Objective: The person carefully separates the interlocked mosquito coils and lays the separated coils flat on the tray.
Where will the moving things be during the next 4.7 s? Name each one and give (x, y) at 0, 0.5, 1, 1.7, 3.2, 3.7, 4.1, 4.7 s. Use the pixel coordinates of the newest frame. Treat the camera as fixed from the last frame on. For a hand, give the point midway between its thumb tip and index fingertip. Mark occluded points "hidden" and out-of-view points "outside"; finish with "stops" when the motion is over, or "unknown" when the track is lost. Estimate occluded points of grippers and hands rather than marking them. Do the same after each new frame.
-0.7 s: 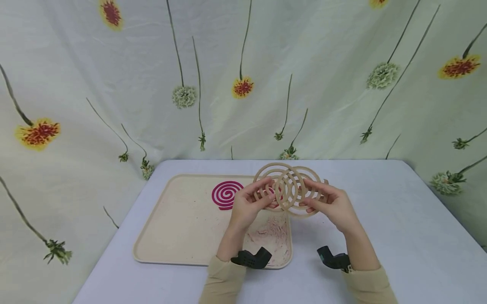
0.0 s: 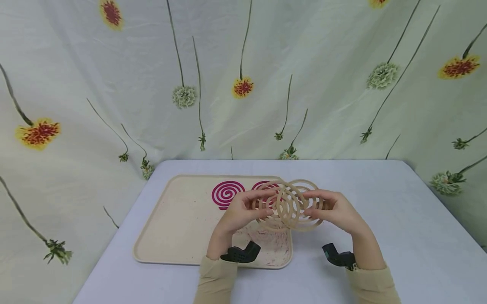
tan spiral mosquito coil: (277, 203) (272, 184) (277, 198) (274, 179) (283, 184) (278, 195) (274, 173) (273, 199)
tan spiral mosquito coil: (300, 203) (300, 185) (308, 202) (305, 186) (302, 184) (301, 197) (304, 176) (307, 204)
left hand: (263, 202) (257, 183) (258, 201) (258, 182) (264, 187) (261, 194) (257, 181) (260, 195)
right hand: (295, 202) (294, 186) (298, 201) (297, 181) (300, 184) (299, 195) (304, 179) (299, 200)

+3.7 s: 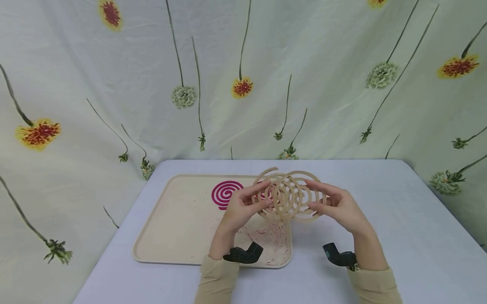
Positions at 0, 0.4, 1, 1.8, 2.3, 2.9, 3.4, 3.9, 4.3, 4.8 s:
tan spiral mosquito coil: (277, 195) (273, 173) (273, 199) (271, 196) (273, 201) (271, 206) (267, 199) (266, 184) (262, 185) (246, 189)
tan spiral mosquito coil: (300, 197) (303, 176) (306, 203) (312, 184) (313, 192) (311, 199) (307, 190) (306, 174) (299, 179) (286, 184)
left hand: (261, 193) (256, 181) (260, 194) (254, 187) (259, 194) (259, 199) (252, 191) (245, 183) (240, 182) (225, 186)
right hand: (298, 195) (303, 179) (299, 200) (304, 182) (306, 187) (306, 189) (308, 183) (310, 175) (310, 174) (294, 187)

